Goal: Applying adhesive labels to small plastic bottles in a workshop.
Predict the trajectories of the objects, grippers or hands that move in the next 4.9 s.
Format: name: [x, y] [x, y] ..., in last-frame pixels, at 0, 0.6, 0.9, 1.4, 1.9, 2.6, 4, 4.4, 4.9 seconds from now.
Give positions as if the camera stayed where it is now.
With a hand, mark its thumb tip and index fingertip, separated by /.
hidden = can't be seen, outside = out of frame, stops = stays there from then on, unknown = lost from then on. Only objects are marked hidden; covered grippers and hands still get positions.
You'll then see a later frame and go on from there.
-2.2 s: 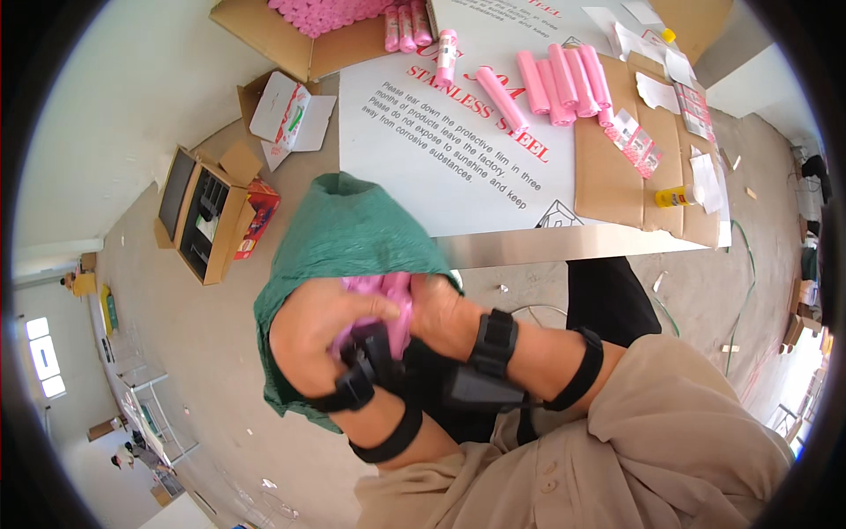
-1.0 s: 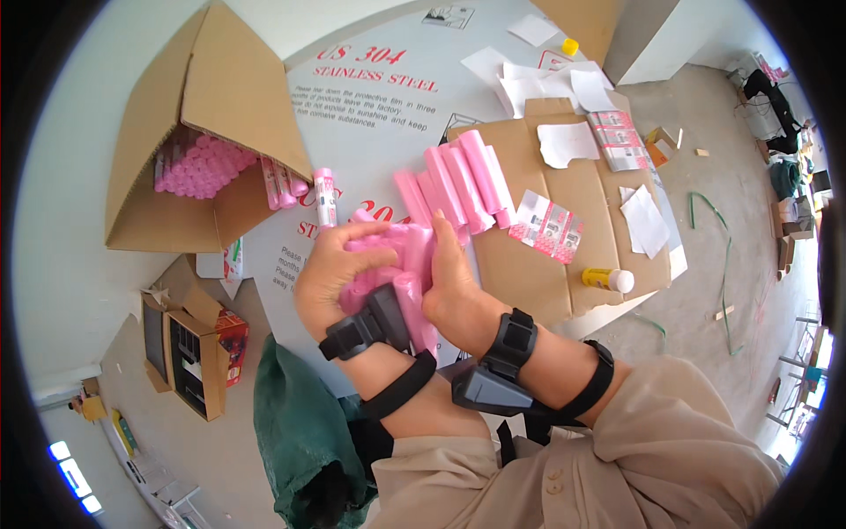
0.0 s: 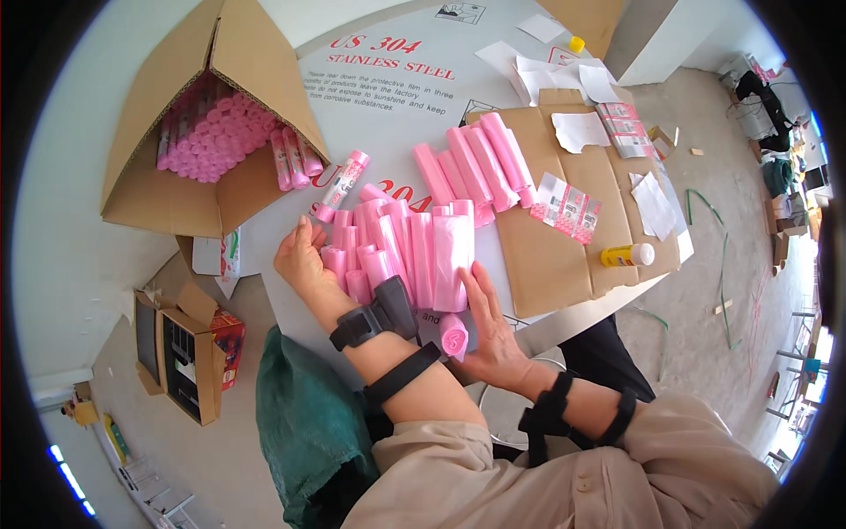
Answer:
bunch of pink plastic rolls: [400, 251] [392, 276] [402, 275] [389, 274] [400, 267] [385, 262] [405, 260] stops
labeled pink roll: [341, 185] [341, 185] [341, 185] [341, 185] [341, 185] [341, 185] [311, 184] [302, 180] [298, 176]
left hand: [304, 215]/[305, 222] [287, 248]/[280, 249] [408, 304]/[338, 257] [351, 300]/[314, 284] [326, 289]/[296, 280] [302, 276]/[275, 283] [300, 203]/[313, 207] [286, 206]/[308, 197] [305, 204]/[293, 205]
right hand: [451, 346]/[465, 267] [406, 301]/[430, 231] [417, 276]/[440, 213] [419, 279]/[434, 217] [448, 284]/[461, 233] [492, 287]/[491, 251] [496, 290]/[493, 271] stops

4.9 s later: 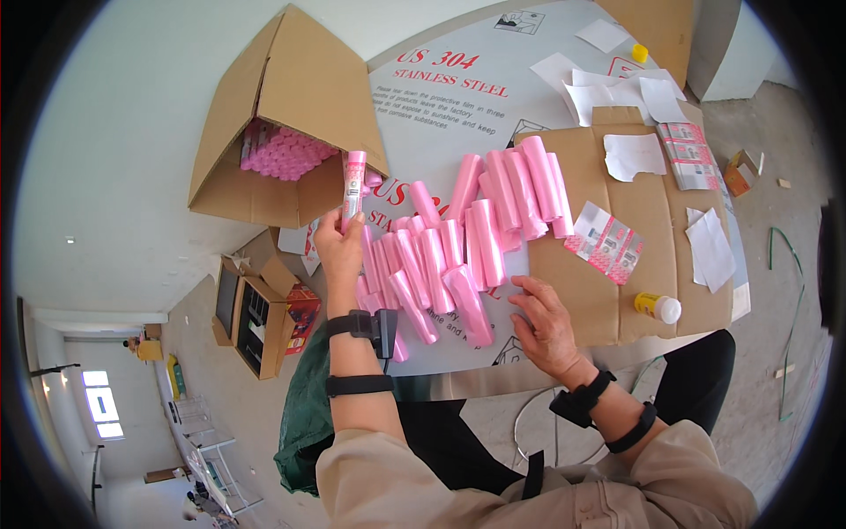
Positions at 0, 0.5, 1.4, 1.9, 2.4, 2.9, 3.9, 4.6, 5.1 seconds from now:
labeled pink roll: [353, 190] [353, 184] [500, 236] [508, 238] [498, 246] [334, 213] [342, 187] stops
left hand: [361, 213]/[353, 212] [352, 218]/[333, 204] [472, 276]/[472, 272] [507, 300]/[487, 282] [502, 302]/[482, 292] [341, 232]/[340, 230] [508, 378]/[512, 387] [639, 503]/[662, 470] [568, 302]/[570, 267]
right hand: [520, 317]/[516, 300] [521, 317]/[518, 300] [509, 260]/[490, 232] [520, 263]/[499, 236] [512, 274]/[490, 245] [525, 300]/[508, 292] [580, 373]/[584, 398] [625, 404]/[601, 405] [672, 362]/[662, 358]

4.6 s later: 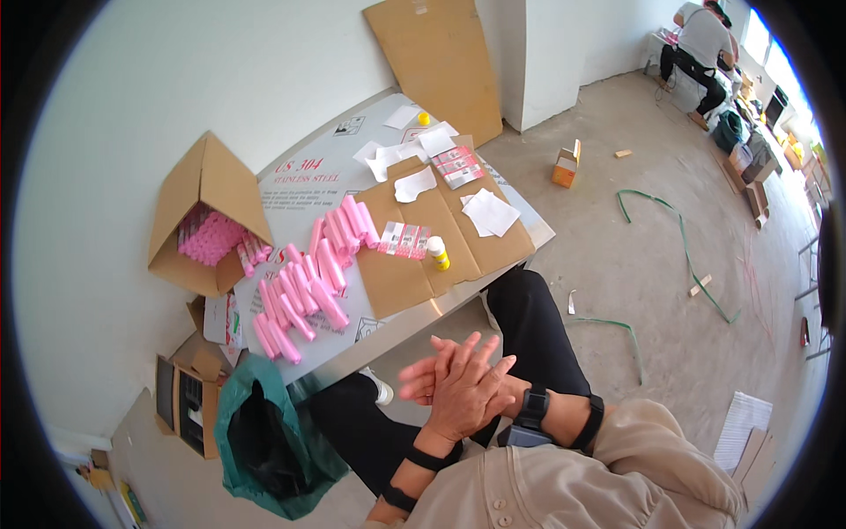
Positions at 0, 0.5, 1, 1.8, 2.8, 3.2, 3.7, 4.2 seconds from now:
curled white paper sheet: [414, 185] [414, 185] [414, 185] [414, 185] [414, 185] [414, 185] [410, 169] [464, 132]
left hand: [513, 387]/[510, 350] [389, 279]/[380, 255] [365, 242]/[369, 222] [414, 278]/[404, 250] [415, 281]/[387, 247] stops
right hand: [456, 326]/[438, 335] [482, 286]/[476, 289] [488, 279]/[482, 283] [431, 236]/[439, 240] [428, 238]/[433, 240] [437, 208]/[441, 216] [434, 173]/[434, 180] [487, 147]/[485, 152]

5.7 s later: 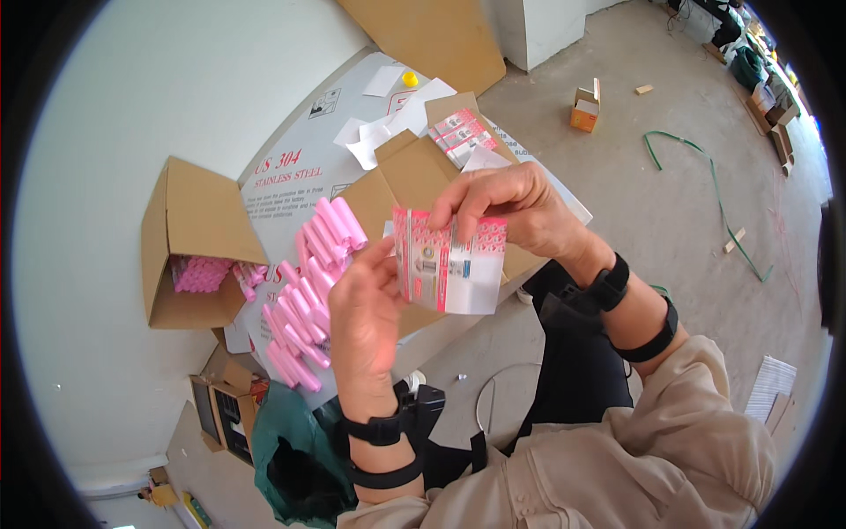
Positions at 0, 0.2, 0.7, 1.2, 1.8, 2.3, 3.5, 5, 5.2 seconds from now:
pink label with white back: [449, 262] [422, 305] [404, 313] [402, 319] [405, 314] [403, 304] [374, 267] [352, 298] [347, 318]
pink label with white back: [431, 95] [431, 95] [431, 95] [431, 95] [431, 95] [431, 95] [423, 104] [378, 349] [342, 289]
left hand: [374, 268]/[388, 243] [401, 303]/[388, 294] [371, 329]/[360, 313] [338, 336]/[339, 310] [371, 348]/[346, 318] [366, 343]/[352, 315] [368, 306]/[371, 300] [363, 353]/[344, 338] [365, 350]/[365, 349]
right hand: [500, 240]/[472, 242] [486, 227]/[454, 218] [455, 303]/[450, 304] [457, 300]/[449, 308] [459, 297]/[451, 303] [456, 296]/[446, 299] [442, 96]/[453, 81] [425, 262]/[408, 253] [421, 263]/[403, 259]

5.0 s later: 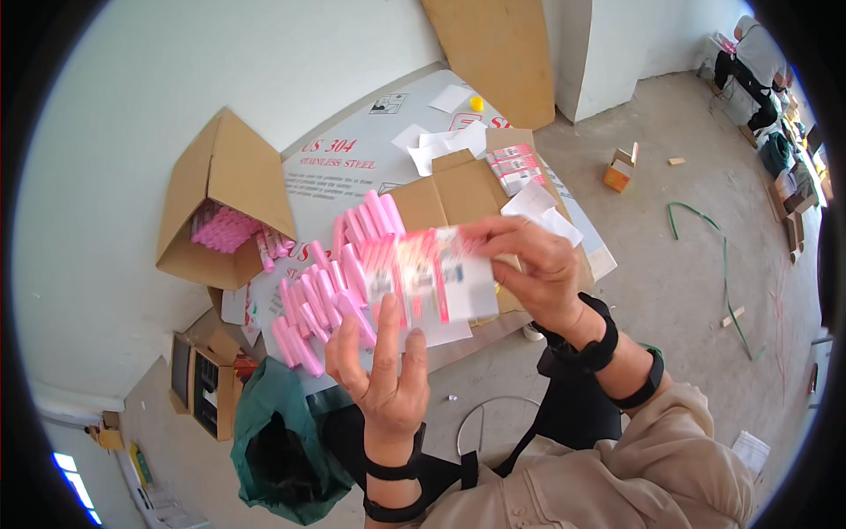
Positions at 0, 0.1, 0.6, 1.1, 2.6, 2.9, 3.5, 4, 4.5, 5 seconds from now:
pink label with white back: [426, 278] [413, 299] [417, 314] [418, 313] [375, 367] [345, 376] [337, 348] [370, 352] [398, 355] [378, 332]
pink label with white back: [439, 331] [411, 268] [419, 283] [417, 279] [386, 413] [360, 424] [383, 403] [382, 413] [398, 412] [414, 409]
pink label with white back: [463, 139] [463, 139] [463, 139] [452, 142] [424, 310] [434, 325] [387, 353] [432, 396] [471, 333] [402, 360]
left hand: [405, 339]/[398, 317] [405, 337]/[409, 335] [399, 332]/[388, 329] [404, 329]/[391, 324] [342, 382]/[329, 357] [318, 392]/[307, 376] [349, 368]/[341, 364] [350, 367]/[342, 358] [373, 364]/[363, 352] [376, 363]/[369, 345]
right hand: [489, 264]/[482, 251] [482, 265]/[470, 257] [484, 136]/[472, 120] [490, 151]/[471, 132] [449, 280]/[428, 258] [466, 301]/[448, 289] [425, 403]/[410, 375] [464, 355]/[455, 328] [482, 326]/[484, 318] [432, 390]/[425, 372]

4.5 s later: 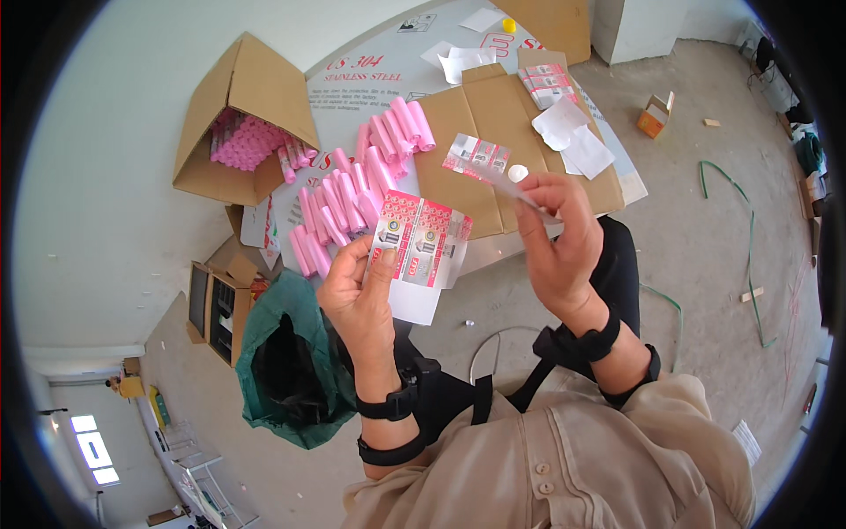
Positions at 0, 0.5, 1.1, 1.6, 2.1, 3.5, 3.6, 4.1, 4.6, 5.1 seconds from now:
pink label with white back: [419, 241] [399, 213] [420, 224] [472, 228] [447, 221] [454, 261] [466, 265] [457, 259] [460, 257] [489, 257]
pink label with white back: [414, 303] [432, 299] [460, 282] [474, 185] [445, 206] [454, 212] [454, 212] [460, 208] [461, 226] [494, 318]
pink label with white back: [502, 185] [423, 234] [448, 248] [412, 252] [448, 266] [418, 247] [434, 241] [406, 256] [453, 266] [488, 302]
left hand: [391, 249]/[381, 237] [394, 246]/[388, 229] [457, 263]/[449, 246] [376, 265]/[370, 241] [420, 244]/[419, 228] [433, 252]/[421, 256] [453, 256]/[436, 255] [394, 258]/[386, 253] [430, 268]/[422, 266] [488, 340]/[492, 326]
right hand: [512, 211]/[515, 200] [453, 282]/[447, 257] [471, 238]/[453, 236] [494, 222]/[480, 221] [474, 243]/[458, 240] [479, 246]/[465, 240] [478, 246]/[463, 242] [486, 240]/[470, 238] [489, 244]/[477, 237] [520, 243]/[507, 229]

